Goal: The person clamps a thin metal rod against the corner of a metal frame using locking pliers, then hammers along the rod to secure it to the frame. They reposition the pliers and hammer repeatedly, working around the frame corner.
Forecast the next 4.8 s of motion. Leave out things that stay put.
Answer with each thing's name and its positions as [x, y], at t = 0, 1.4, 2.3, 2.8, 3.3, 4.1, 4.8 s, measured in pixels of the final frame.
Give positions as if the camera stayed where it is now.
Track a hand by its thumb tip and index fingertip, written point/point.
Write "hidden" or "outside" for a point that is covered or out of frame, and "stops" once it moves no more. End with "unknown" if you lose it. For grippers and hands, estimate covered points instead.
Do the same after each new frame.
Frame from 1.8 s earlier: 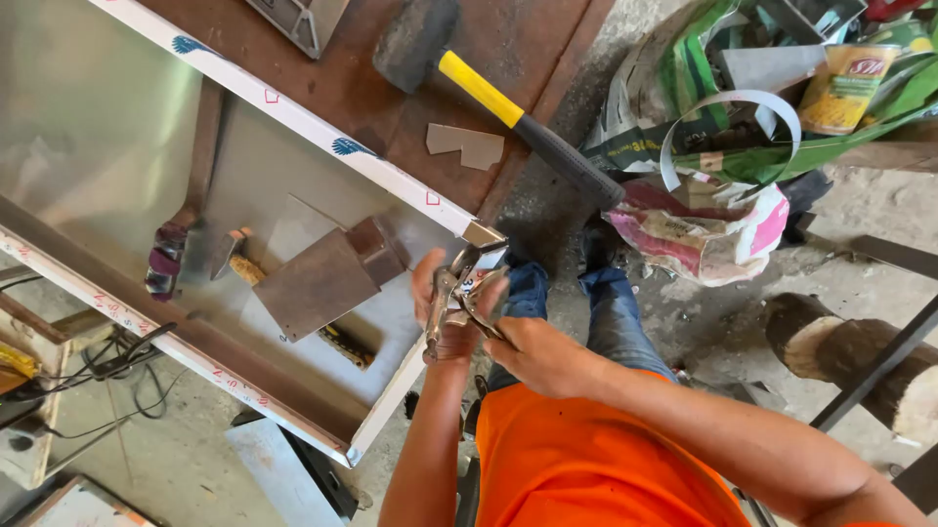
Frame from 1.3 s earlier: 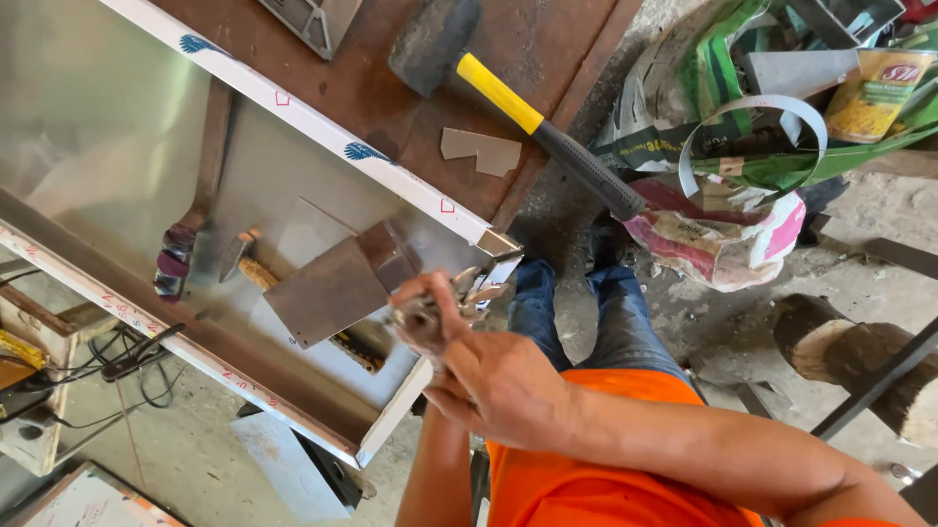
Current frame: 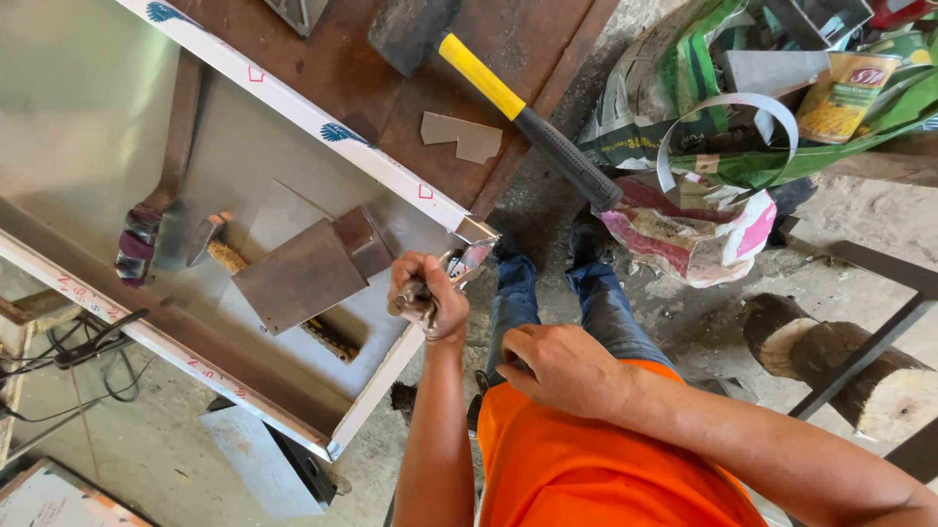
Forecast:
silver locking pliers: [428, 290] [271, 480] stops
welding electrode holder with thin rod: hidden outside outside outside [38, 375] outside outside
left hand: [430, 256]/[427, 276] [469, 329]/[449, 291] [423, 335]/[366, 306] [239, 366]/[246, 367] [179, 273]/[175, 261] outside [410, 275]/[386, 253]
right hand: [501, 372]/[517, 360] [234, 314]/[246, 299] [174, 499]/[191, 483] [614, 359]/[619, 348] unknown

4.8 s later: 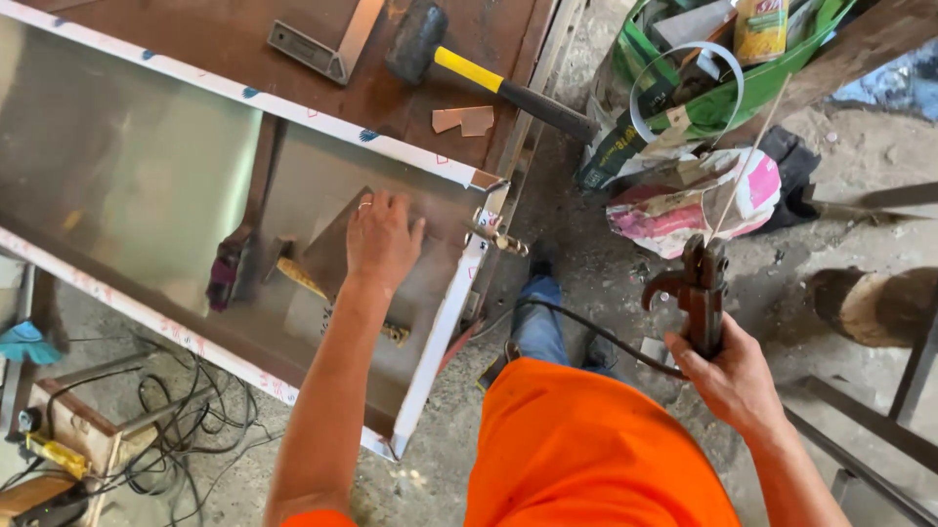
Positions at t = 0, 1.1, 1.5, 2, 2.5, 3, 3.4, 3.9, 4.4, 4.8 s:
silver locking pliers: [495, 236] [449, 318] [437, 307] [433, 303] [448, 294] [454, 282] [431, 282] [432, 336] [424, 322] [424, 322]
welding electrode holder with thin rod: [702, 293] [545, 21] [518, 61] [523, 69] outside outside outside outside [572, 55] [553, 72]
left hand: [429, 225]/[409, 212] [440, 331]/[455, 310] [428, 296]/[454, 287] [424, 203]/[434, 193] [440, 283]/[442, 301] [457, 281]/[467, 286] [441, 290]/[439, 296] [445, 341]/[438, 364] [442, 232]/[432, 190] [485, 239]/[459, 210]
right hand: [670, 342]/[684, 343] [610, 263]/[628, 263] [598, 270]/[611, 257] [594, 262]/[608, 256] [620, 258]/[633, 251] [608, 279]/[618, 264] [626, 282]/[645, 274] [630, 283]/[640, 271] [611, 292]/[620, 284] [601, 294]/[612, 283]

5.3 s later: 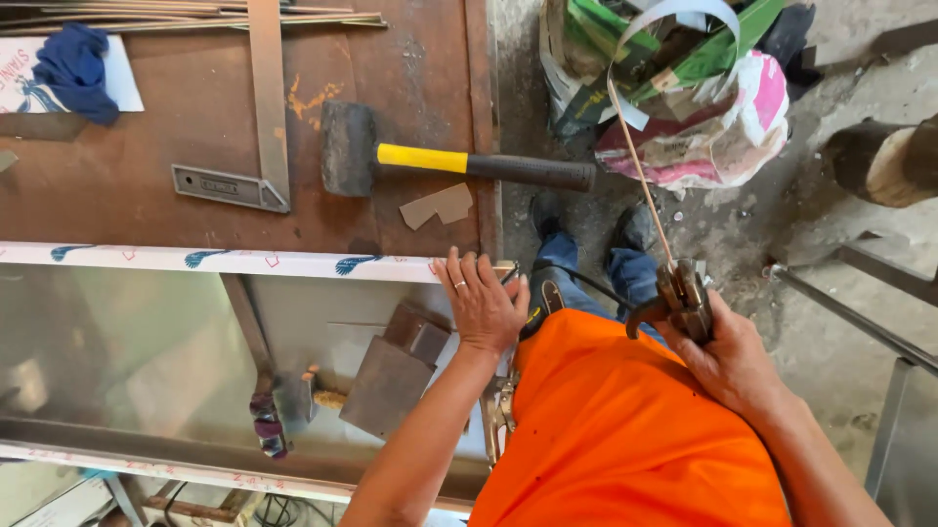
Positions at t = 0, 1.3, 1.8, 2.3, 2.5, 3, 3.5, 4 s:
silver locking pliers: [500, 407] [487, 370] [446, 347] [437, 343] [448, 345] [496, 381] stops
welding electrode holder with thin rod: [684, 300] [689, 261] [682, 290] [659, 311] [653, 304] [643, 303] [505, 413] [480, 306]
left hand: [522, 275]/[482, 251] [485, 330]/[469, 349] [428, 312]/[435, 314] [423, 311]/[432, 312] [439, 308]/[442, 312] [517, 298]/[457, 315] [525, 467]/[526, 469] [489, 485]/[490, 486]
right hand: [667, 321]/[673, 290] [686, 300]/[690, 285] [682, 319]/[672, 297] [676, 335]/[670, 319] [666, 330]/[660, 314] [647, 329]/[625, 315] [519, 426]/[507, 413] [485, 320]/[481, 306]

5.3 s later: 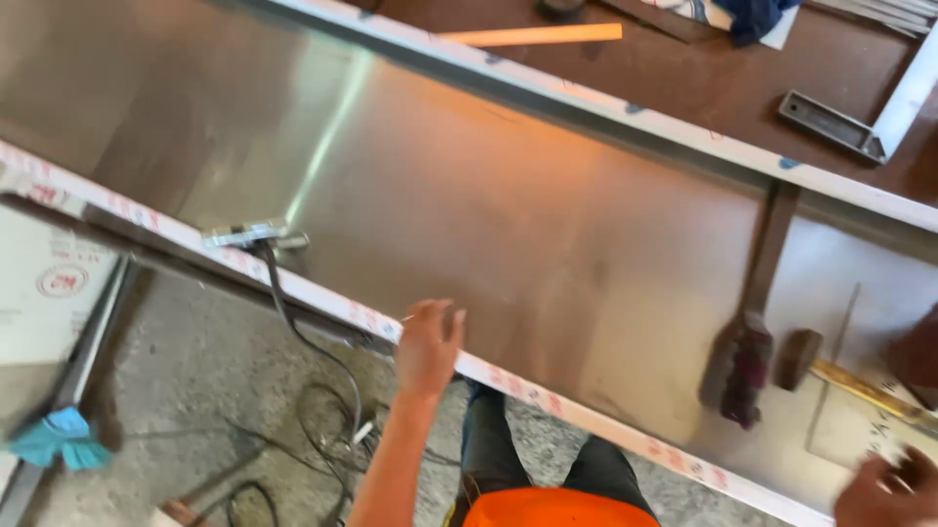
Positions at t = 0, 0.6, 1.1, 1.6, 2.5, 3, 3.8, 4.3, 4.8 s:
dark locking C-clamp pliers: hidden hidden hidden outside outside [559, 24] outside outside outside
left hand: [457, 315]/[446, 306] [491, 40]/[480, 30] outside outside outside outside outside outside outside
right hand: [815, 442]/[829, 430] [542, 227]/[590, 208] [500, 249]/[548, 233] [488, 241]/[534, 227] [480, 243]/[528, 232] [528, 229]/[560, 227] outside outside outside

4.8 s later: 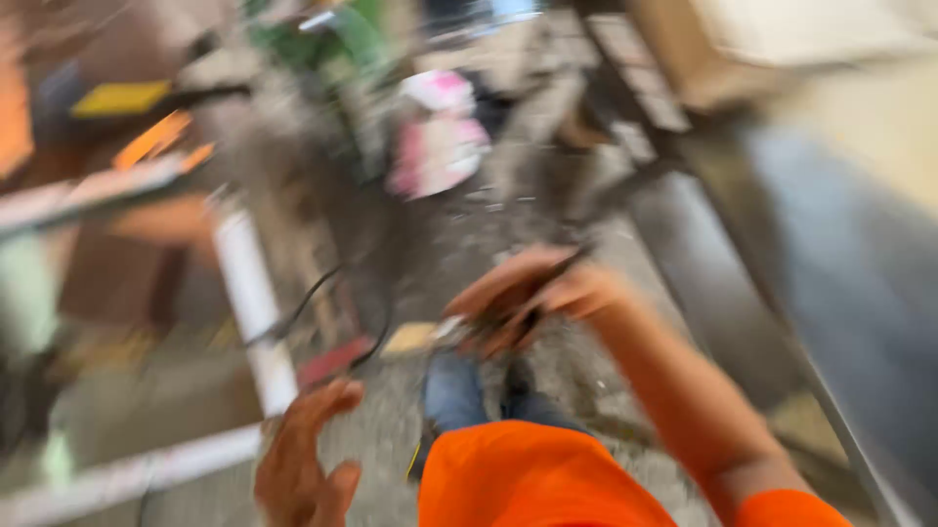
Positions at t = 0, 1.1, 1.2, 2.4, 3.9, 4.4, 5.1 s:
welding electrode holder with thin rod: hidden [408, 211] [408, 211] [408, 211] [438, 207] [526, 76] outside
dark locking C-clamp pliers: [510, 307] outside outside hidden [312, 32] [306, 26] [304, 31]
left hand: [353, 439]/[333, 386] outside outside [276, 7]/[275, 40] [397, 60]/[284, 4] [387, 41]/[282, 4] [391, 44]/[286, 13]
right hand: [553, 301]/[465, 302] outside outside/[256, 27] [330, 58]/[307, 72] [484, 262]/[441, 239] [567, 149]/[515, 140] outside

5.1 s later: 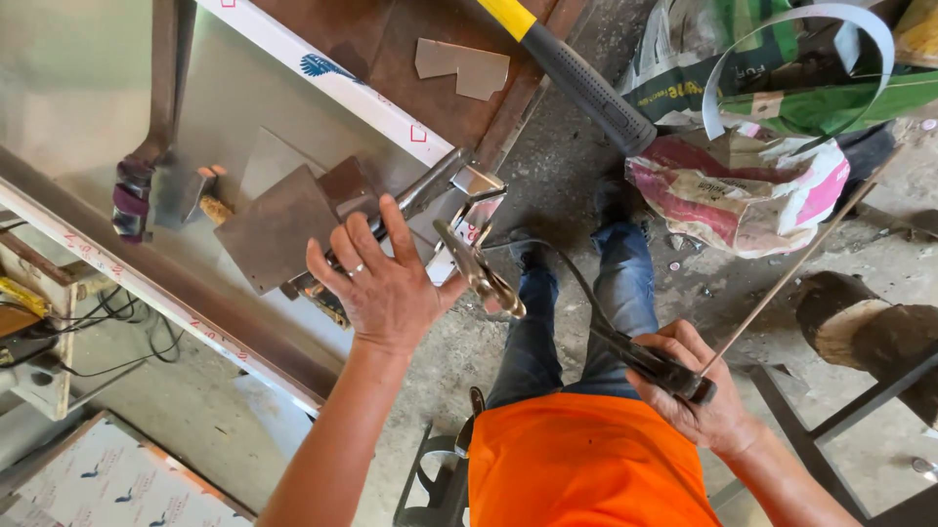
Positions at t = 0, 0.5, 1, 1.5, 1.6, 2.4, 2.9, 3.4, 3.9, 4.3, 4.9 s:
welding electrode holder with thin rod: [664, 370] [600, 324] [603, 233] [488, 88] [516, 109] [572, 120] [535, 122] stops
dark locking C-clamp pliers: [393, 214] [436, 250] [440, 241] [441, 239] [442, 239] [437, 239] [402, 228] [383, 233] [359, 246] [367, 241] hidden
left hand: [471, 267]/[381, 205] [459, 291]/[396, 252] [452, 294]/[409, 240] [457, 292]/[410, 249] [458, 289]/[410, 249] [454, 288]/[413, 250] [383, 274]/[367, 276] [346, 228]/[324, 214] [282, 252]/[341, 233] [324, 229]/[337, 218] [356, 206]/[334, 151]
right hand: [630, 380]/[636, 345] [546, 330]/[557, 300] [574, 270]/[591, 250] [489, 117]/[514, 82] [515, 131]/[536, 106] [548, 135]/[559, 129] [480, 222]/[479, 189] [380, 242]/[378, 230] [377, 259]/[367, 246] [393, 278]/[387, 246] [392, 249]/[385, 224]

